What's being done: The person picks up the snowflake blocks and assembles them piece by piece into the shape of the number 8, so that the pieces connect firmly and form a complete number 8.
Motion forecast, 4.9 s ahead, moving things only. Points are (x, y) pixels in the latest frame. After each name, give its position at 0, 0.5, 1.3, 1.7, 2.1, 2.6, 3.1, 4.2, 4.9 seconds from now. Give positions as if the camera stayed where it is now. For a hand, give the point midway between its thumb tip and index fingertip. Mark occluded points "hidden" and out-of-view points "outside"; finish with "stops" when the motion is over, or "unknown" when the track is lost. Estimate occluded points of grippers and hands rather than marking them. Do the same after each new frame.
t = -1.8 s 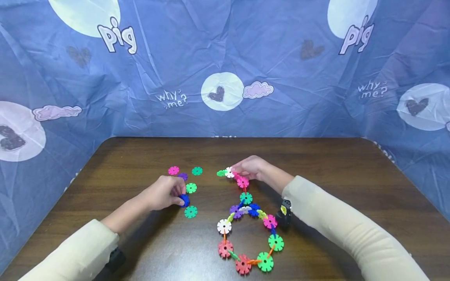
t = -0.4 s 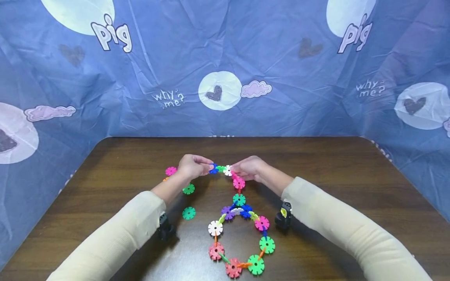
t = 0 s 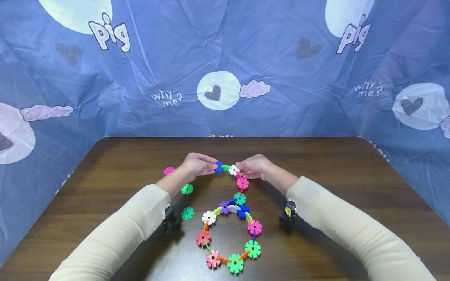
blue snowflake block: (219, 167) (220, 170) (224, 171) (224, 171) (225, 170) (226, 169) (226, 169) (250, 171) (255, 173)
teal snowflake block: hidden hidden (198, 172) (207, 174) (217, 173) (219, 168) (221, 168) (243, 170) (248, 171)
left hand: (215, 163) (215, 163) (198, 171) (206, 171) (214, 171) (218, 167) (219, 168) (180, 190) (177, 190)
right hand: (233, 165) (219, 164) (223, 166) (223, 166) (225, 165) (226, 164) (227, 163) (250, 166) (252, 168)

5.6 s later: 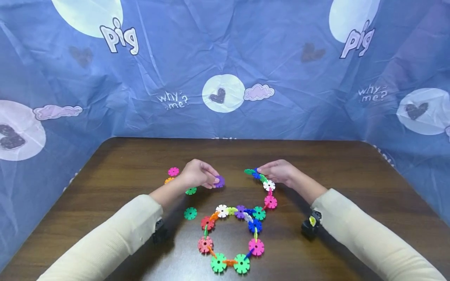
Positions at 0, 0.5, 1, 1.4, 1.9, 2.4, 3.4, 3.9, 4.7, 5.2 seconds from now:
blue snowflake block: (256, 174) (255, 175) (254, 176) (254, 177) (255, 177) (256, 177) (266, 178) (275, 181) (280, 185) (277, 184)
teal snowflake block: (249, 172) (247, 172) (247, 175) (246, 175) (249, 174) (249, 175) (259, 175) (268, 177) (273, 180) (270, 180)
purple snowflake block: (219, 182) (235, 173) (237, 175) (237, 176) (241, 174) (241, 175) (250, 173) (259, 175) stops
teal snowflake block: (191, 213) (191, 213) (191, 213) (191, 213) (191, 213) (191, 213) (191, 213) (190, 212) (195, 206) (236, 182)
left hand: (216, 178) (232, 170) (235, 172) (234, 172) (238, 171) (238, 172) (211, 185) (190, 207) (195, 203) (231, 180)
right hand: (254, 169) (252, 170) (251, 172) (251, 172) (253, 172) (251, 168) (249, 170) (258, 172) stops

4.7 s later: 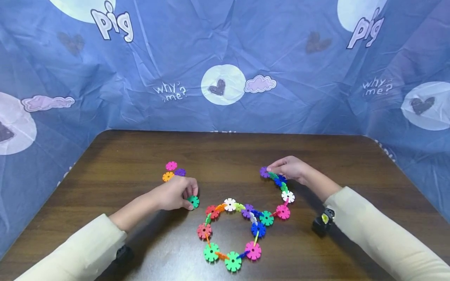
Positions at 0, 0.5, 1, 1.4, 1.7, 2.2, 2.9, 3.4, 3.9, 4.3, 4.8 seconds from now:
multicolored snowflake block assembly: (248, 218) (248, 218) (248, 218) (248, 218) (242, 218) (242, 216) (242, 217) (215, 220) (205, 221) stops
blue snowflake block: (280, 180) (278, 179) (275, 179) (275, 178) (275, 178) (275, 176) (276, 180) (265, 199) (256, 204) stops
teal snowflake block: (273, 176) (271, 175) (268, 174) (268, 174) (269, 172) (269, 170) (270, 174) (261, 190) (252, 196) stops
purple snowflake block: (264, 172) (262, 172) (260, 170) (260, 170) (261, 169) (260, 166) (262, 169) (253, 183) (245, 188) stops
teal snowflake block: (193, 202) (235, 178) (251, 172) (252, 170) (256, 168) (254, 167) (254, 170) (245, 181) (236, 186) stops
purple snowflake block: (180, 173) (180, 173) (180, 173) (180, 173) (180, 173) (180, 173) (180, 173) (180, 173) (180, 173) (182, 172) (215, 184)
left hand: (194, 199) (231, 175) (246, 170) (250, 169) (251, 167) (250, 167) (213, 205) (190, 197) (179, 172) (182, 172) (212, 179)
right hand: (263, 168) (260, 169) (259, 167) (258, 167) (259, 166) (259, 164) (260, 167) (252, 181) (245, 186) (244, 184) (241, 184)

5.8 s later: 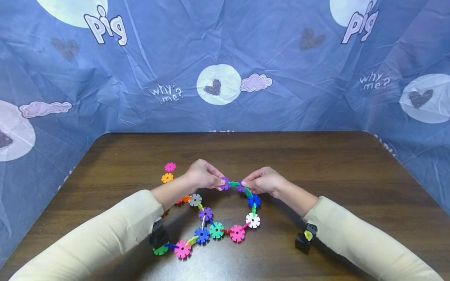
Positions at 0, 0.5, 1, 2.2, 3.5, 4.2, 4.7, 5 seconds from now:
purple snowflake block: (240, 187) (244, 187) (243, 186) (246, 184) (247, 188) (250, 190) stops
teal snowflake block: (234, 184) (236, 185) (235, 184) (238, 180) (240, 184) (242, 185) stops
purple snowflake block: (224, 183) (226, 183) (226, 182) (230, 177) (232, 180) (234, 181) stops
light green snowflake block: hidden hidden hidden (216, 180) (224, 181) stops
orange snowflake block: (167, 178) (167, 178) (167, 178) (167, 178) (167, 178) (168, 176) (186, 176) (204, 179)
left hand: (223, 180) (223, 180) (220, 177) (215, 176) (215, 176) (168, 175) (185, 173) (202, 176)
right hand: (240, 183) (236, 174) (224, 177) (229, 173) (232, 176) stops

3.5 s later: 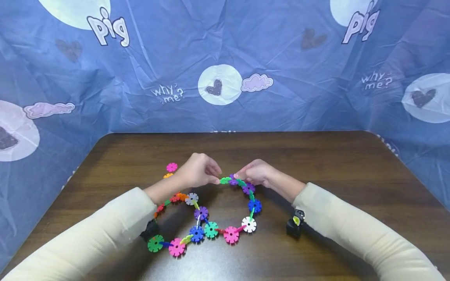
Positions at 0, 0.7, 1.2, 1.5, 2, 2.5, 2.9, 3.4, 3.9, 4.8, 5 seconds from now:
blue snowflake block: (255, 206) (258, 208) (258, 208) (258, 208) (258, 208) (259, 207) (260, 208) (261, 209) (263, 212) stops
teal snowflake block: (252, 197) (254, 198) (254, 198) (255, 199) (255, 199) (256, 197) (256, 199) (259, 200) (260, 202) stops
purple snowflake block: (248, 188) (251, 190) (252, 190) (252, 191) (252, 191) (253, 189) (254, 191) (256, 192) (258, 194) stops
teal snowflake block: (241, 183) (243, 185) (244, 185) (245, 185) (245, 186) (245, 184) (247, 185) (250, 185) (251, 187) stops
purple snowflake block: (233, 180) (235, 181) (236, 181) (237, 182) (237, 181) (238, 181) (240, 179) (242, 180) (244, 182) stops
light green snowflake block: (225, 180) (227, 183) (228, 182) (228, 182) (229, 182) (230, 181) (233, 178) (235, 179) stops
orange snowflake block: (168, 176) (170, 176) (188, 175) (205, 179) (219, 183) (222, 183) (224, 179) (225, 179) stops
pink snowflake block: (172, 167) (172, 167) (172, 167) (172, 167) (172, 167) (172, 167) (172, 167) (173, 167) (174, 168) (205, 173) (216, 176)
left hand: (216, 176) (170, 175) (187, 173) (203, 175) (216, 180) (220, 179) (220, 175) (202, 163) (176, 165) (203, 171) (212, 174)

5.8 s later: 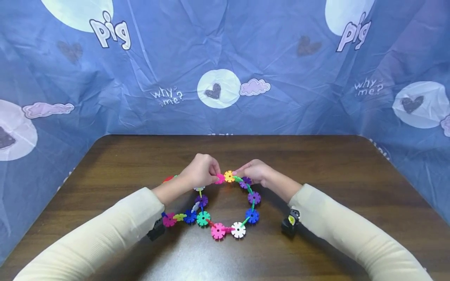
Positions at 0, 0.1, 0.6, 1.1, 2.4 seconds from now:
blue snowflake block: (252, 216) (252, 217) (250, 225) (242, 225) (236, 232)
teal snowflake block: (253, 207) (253, 208) (252, 216) (246, 215) (238, 223)
purple snowflake block: (254, 198) (254, 199) (255, 207) (249, 206) (240, 213)
teal snowflake block: (250, 190) (250, 191) (252, 198) (247, 197) (236, 204)
purple snowflake block: (245, 183) (246, 184) (248, 190) (245, 189) (232, 197)
light green snowflake block: (238, 179) (238, 180) (242, 185) (238, 183) (224, 193)
orange snowflake block: (229, 176) (229, 177) (233, 182) (230, 180) (216, 192)
pink snowflake block: (220, 179) (220, 179) (226, 181) (223, 178) (206, 193)
left hand: (217, 177) (218, 177) (224, 179) (221, 177) (198, 193)
right hand: (231, 173) (231, 174) (230, 176) (227, 174) (214, 185)

